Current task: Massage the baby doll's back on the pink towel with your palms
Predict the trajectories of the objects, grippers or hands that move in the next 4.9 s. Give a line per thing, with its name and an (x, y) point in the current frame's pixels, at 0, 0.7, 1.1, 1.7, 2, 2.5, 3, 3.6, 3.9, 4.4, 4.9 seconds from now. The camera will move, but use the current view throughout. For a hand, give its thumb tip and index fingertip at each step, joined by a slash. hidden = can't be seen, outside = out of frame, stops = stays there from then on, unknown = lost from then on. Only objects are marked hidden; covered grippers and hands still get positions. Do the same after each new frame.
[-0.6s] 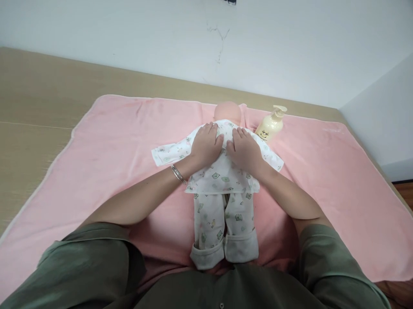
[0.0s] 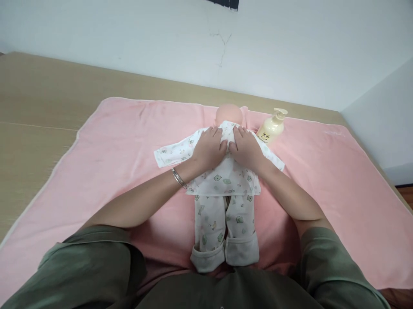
left hand: (224, 139)/(223, 132) (222, 138)/(221, 132) (225, 144)/(225, 134) (225, 145)/(224, 132) (221, 137)/(218, 128) (220, 139)/(222, 132) (221, 140)/(224, 135) (214, 139)/(213, 123) (215, 139)/(211, 123) (215, 134)/(218, 127) (244, 87)/(256, 99)
right hand: (232, 143)/(234, 128) (229, 148)/(229, 133) (230, 146)/(233, 132) (232, 139)/(236, 127) (230, 148)/(233, 134) (229, 148)/(233, 133) (229, 147)/(232, 134) (224, 147)/(220, 133) (224, 146)/(222, 129) (223, 156)/(221, 138) (271, 129)/(279, 102)

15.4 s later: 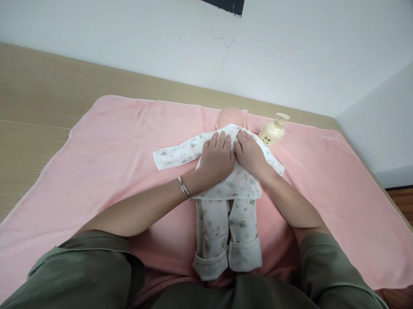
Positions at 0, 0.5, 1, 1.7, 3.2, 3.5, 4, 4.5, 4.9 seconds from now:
left hand: (232, 149)/(229, 136) (230, 147)/(227, 134) (229, 147)/(226, 134) (228, 146)/(226, 134) (225, 149)/(224, 136) (222, 148)/(221, 135) (220, 150)/(223, 138) (222, 134)/(224, 121) (257, 93)/(274, 108)
right hand: (236, 142)/(234, 134) (236, 147)/(234, 137) (233, 152)/(229, 139) (234, 146)/(231, 132) (233, 146)/(236, 133) (231, 148)/(227, 135) (230, 149)/(226, 136) (259, 137)/(246, 117) (282, 128)/(279, 107)

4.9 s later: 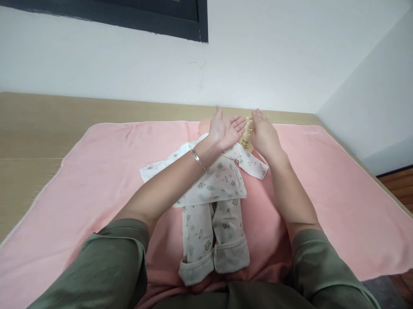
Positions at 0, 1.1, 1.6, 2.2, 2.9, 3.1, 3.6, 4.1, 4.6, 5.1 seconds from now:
left hand: (224, 103)/(246, 114) (196, 148)/(231, 150) unknown
right hand: (254, 130)/(249, 112) (221, 142)/(217, 121) unknown

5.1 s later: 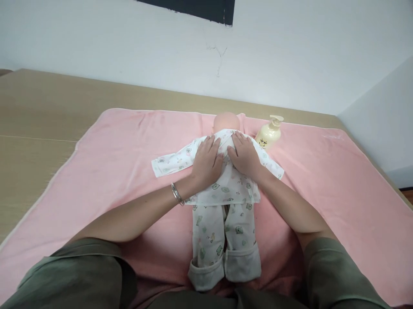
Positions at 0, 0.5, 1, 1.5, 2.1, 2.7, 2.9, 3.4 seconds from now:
left hand: (221, 153)/(221, 140) (224, 154)/(221, 141) (223, 152)/(221, 139) (220, 147)/(219, 136) (220, 147)/(216, 138) (221, 148)/(213, 146) (224, 152)/(218, 144) (220, 151)/(219, 139)
right hand: (231, 146)/(231, 134) (229, 148)/(233, 136) (228, 150)/(232, 138) (227, 150)/(230, 137) (224, 156)/(228, 141) (227, 152)/(235, 141) (228, 149)/(238, 140) (228, 147)/(231, 131)

